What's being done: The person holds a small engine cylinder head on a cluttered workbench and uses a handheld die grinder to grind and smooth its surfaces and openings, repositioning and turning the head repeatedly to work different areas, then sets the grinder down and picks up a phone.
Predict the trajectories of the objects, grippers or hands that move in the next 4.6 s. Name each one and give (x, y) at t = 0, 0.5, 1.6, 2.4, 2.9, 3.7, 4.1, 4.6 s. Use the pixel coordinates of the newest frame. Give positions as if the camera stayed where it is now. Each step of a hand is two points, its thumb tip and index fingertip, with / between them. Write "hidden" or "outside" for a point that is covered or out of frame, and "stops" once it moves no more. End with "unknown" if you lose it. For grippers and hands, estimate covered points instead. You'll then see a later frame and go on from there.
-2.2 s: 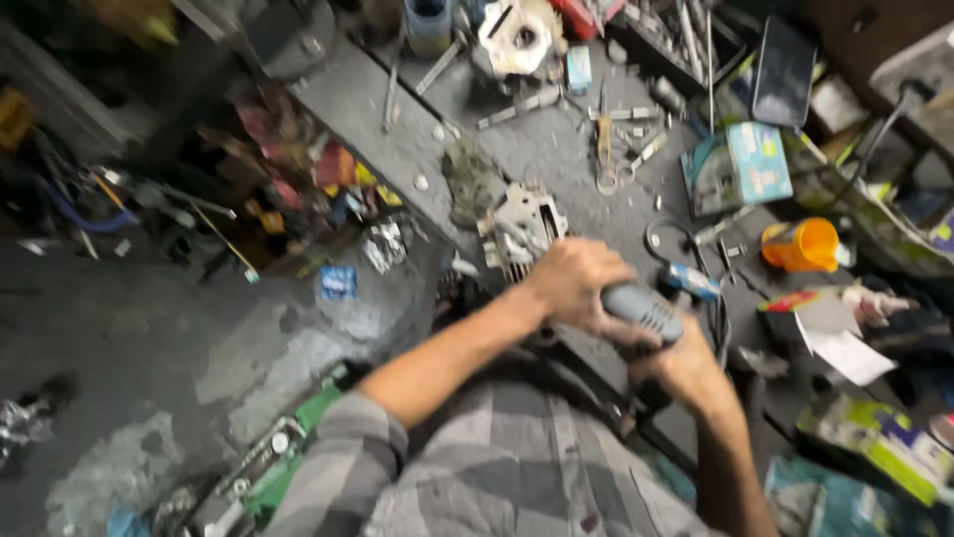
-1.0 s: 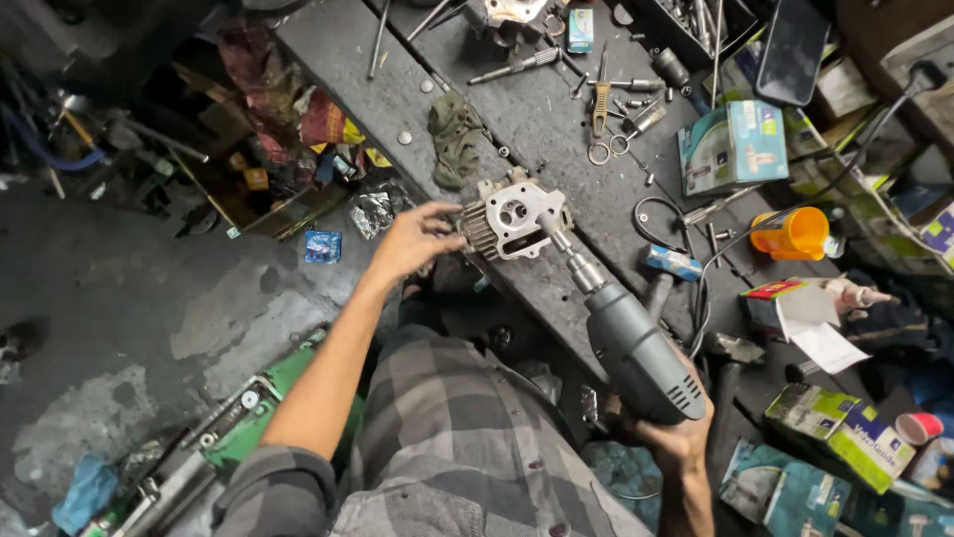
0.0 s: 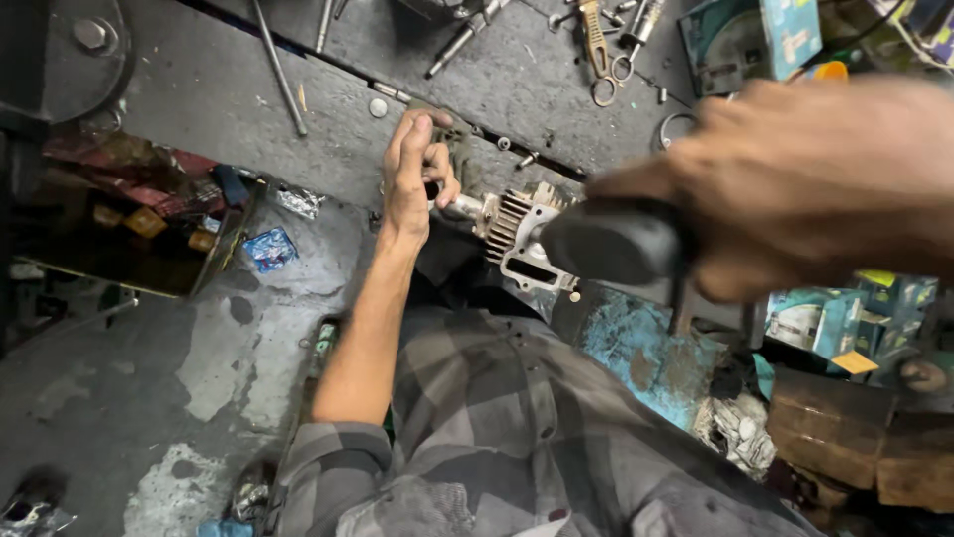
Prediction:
finned cylinder head with intake pipe: (525, 236) (547, 231) (528, 185) (533, 184) (529, 186) (541, 186) (540, 194) (533, 184)
gray electric drill-style grinder: (611, 242) (751, 314) (634, 362) (616, 355) (621, 357) (615, 360) (615, 368) (645, 369)
left hand: (420, 118)/(447, 126) (466, 105)/(459, 100) (566, 112)/(538, 69) (558, 115)/(532, 74) (558, 114)/(528, 69) (550, 118)/(526, 109) (570, 122)/(545, 108) (566, 113)/(533, 95)
right hand: (726, 235)/(627, 191) (809, 392)/(769, 264) (628, 419)/(657, 354) (609, 388)/(655, 345) (614, 400)/(655, 346) (602, 399)/(649, 354) (611, 410)/(649, 356) (667, 419)/(680, 350)

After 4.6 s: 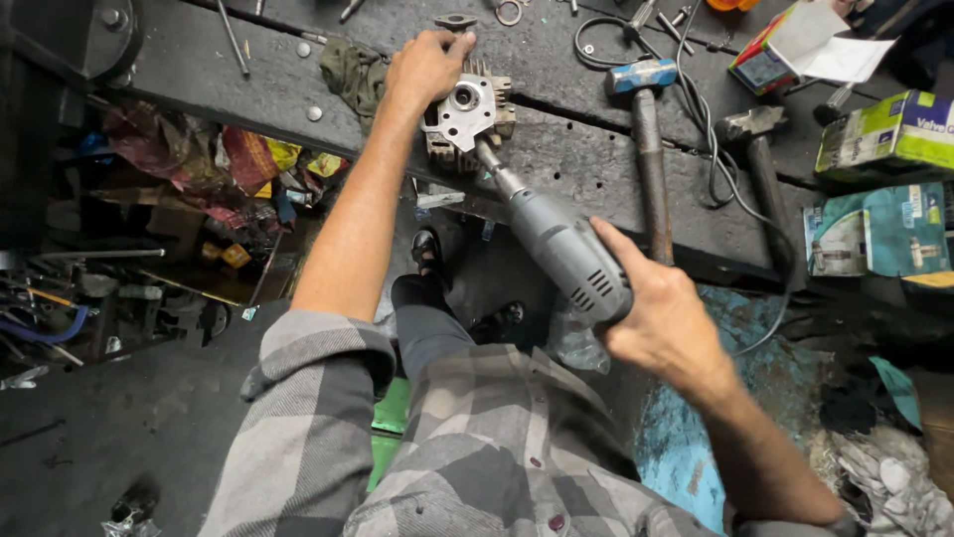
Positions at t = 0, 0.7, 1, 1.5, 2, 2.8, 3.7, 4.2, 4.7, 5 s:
gray electric drill-style grinder: (563, 251) (591, 229) (590, 224) (580, 231) (557, 238) (543, 84) (591, 270) (556, 215) (577, 78) (575, 213)
left hand: (474, 33)/(457, 37) (476, 26)/(458, 31) (474, 19)/(455, 26) (472, 16)/(459, 18) (480, 24)/(458, 24) (475, 19)/(454, 21) (479, 16)/(457, 13) (472, 20)/(450, 25) (475, 23)/(452, 30) (466, 18)/(445, 24)
right hand: (607, 318)/(598, 220) (623, 306)/(609, 209) (621, 301)/(616, 207) (596, 309)/(606, 217) (568, 303)/(580, 212) (659, 127)/(580, 33) (601, 342)/(589, 303) (600, 280)/(581, 181) (700, 117)/(607, 28) (605, 276)/(599, 175)

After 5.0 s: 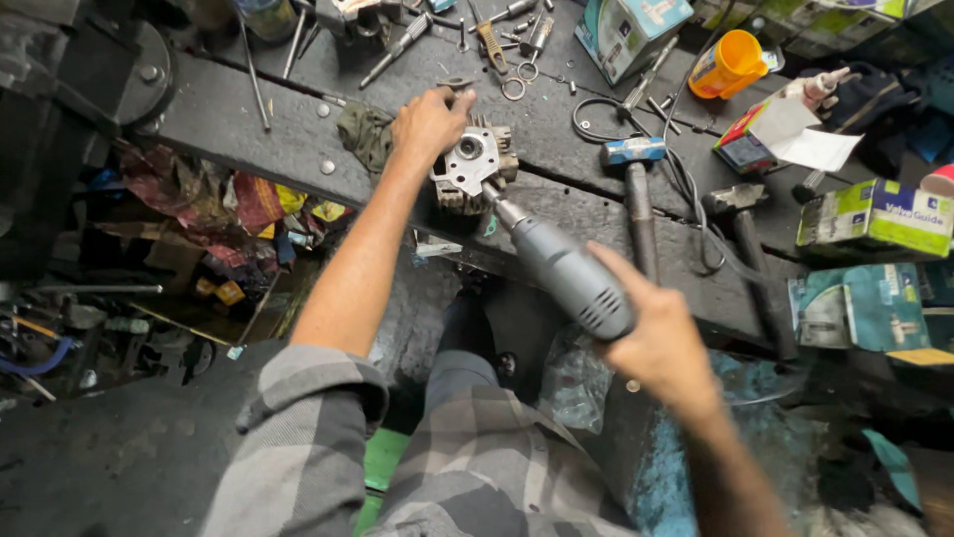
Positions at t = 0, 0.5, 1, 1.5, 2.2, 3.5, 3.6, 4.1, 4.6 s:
finned cylinder head with intake pipe: (473, 164) (462, 159) (461, 161) (463, 160) (465, 160) (462, 161) (458, 159) (462, 166) (453, 160)
gray electric drill-style grinder: (568, 274) (529, 302) (518, 311) (527, 303) (524, 312) (528, 310) (523, 311) (572, 268) (495, 190)
left hand: (473, 92)/(454, 95) (479, 92)/(458, 94) (487, 94)/(460, 91) (493, 95)/(464, 92) (496, 94)/(470, 92) (492, 100)/(471, 94) (492, 98)/(469, 96) (493, 102)/(474, 97) (491, 100)/(466, 96)
right hand: (597, 336)/(592, 241) (529, 344)/(560, 281) (519, 348)/(550, 292) (524, 343)/(556, 282) (516, 348)/(552, 291) (523, 340)/(552, 282) (520, 347)/(551, 288) (593, 337)/(587, 248) (567, 206)/(546, 180)

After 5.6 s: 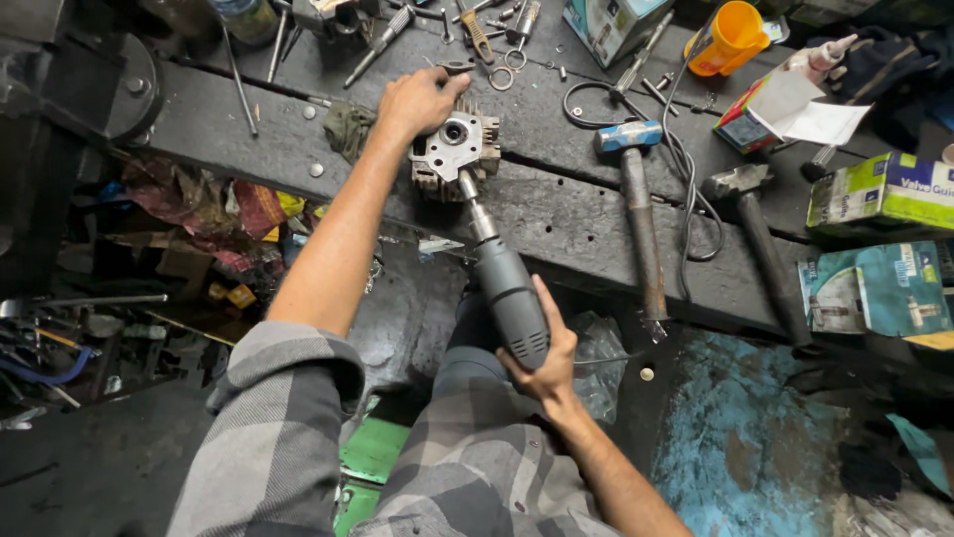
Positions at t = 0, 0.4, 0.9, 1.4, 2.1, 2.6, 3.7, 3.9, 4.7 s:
finned cylinder head with intake pipe: (455, 149) (456, 143) (457, 144) (474, 179) (497, 209) (508, 226) (525, 218) (533, 221) (524, 138)
gray electric drill-style grinder: (511, 300) (506, 307) (540, 279) (613, 306) (531, 232) (491, 212) (592, 320) (572, 249) (658, 356)
left hand: (471, 75)/(450, 76) (463, 69)/(446, 73) (468, 66)/(446, 66) (470, 105)/(444, 97) (459, 134)/(475, 144) (455, 150)/(500, 162) (509, 131)/(526, 135) (507, 128)/(535, 146) (464, 59)/(489, 44)
right hand: (500, 349)/(539, 275) (501, 348)/(539, 280) (526, 338)/(561, 260) (599, 373)/(616, 305) (558, 307)/(570, 217) (510, 312)/(521, 212) (550, 379)/(636, 352) (539, 319)/(612, 282) (588, 420)/(693, 393)

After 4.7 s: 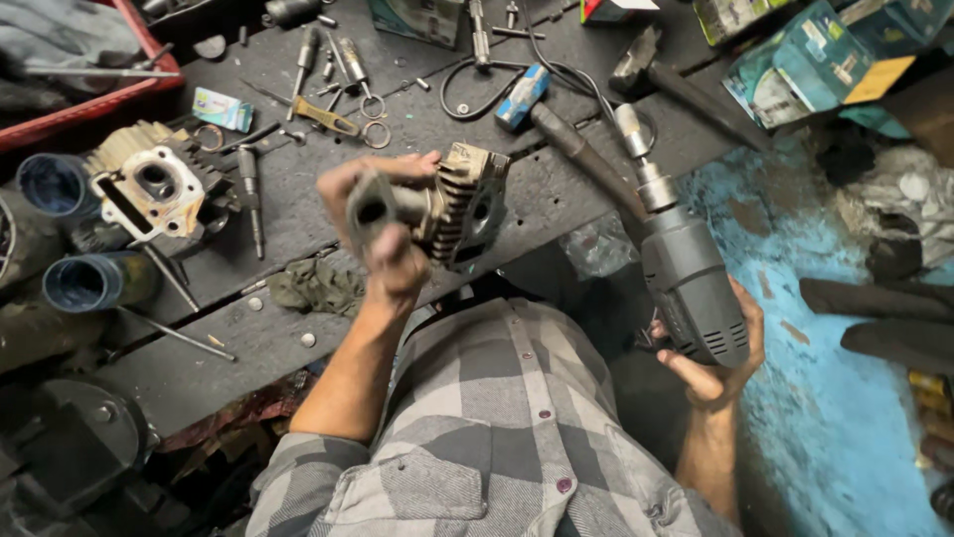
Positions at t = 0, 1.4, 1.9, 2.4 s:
finned cylinder head with intake pipe: (464, 206) (360, 317) (338, 272) (339, 261)
gray electric drill-style grinder: (690, 283) (478, 191) stops
left hand: (391, 226)/(385, 179) (267, 338)/(285, 326) (243, 291)/(224, 277) (268, 386)/(246, 386)
right hand: (667, 352)/(726, 280) (525, 249)/(476, 198) (416, 75)/(396, 20) outside

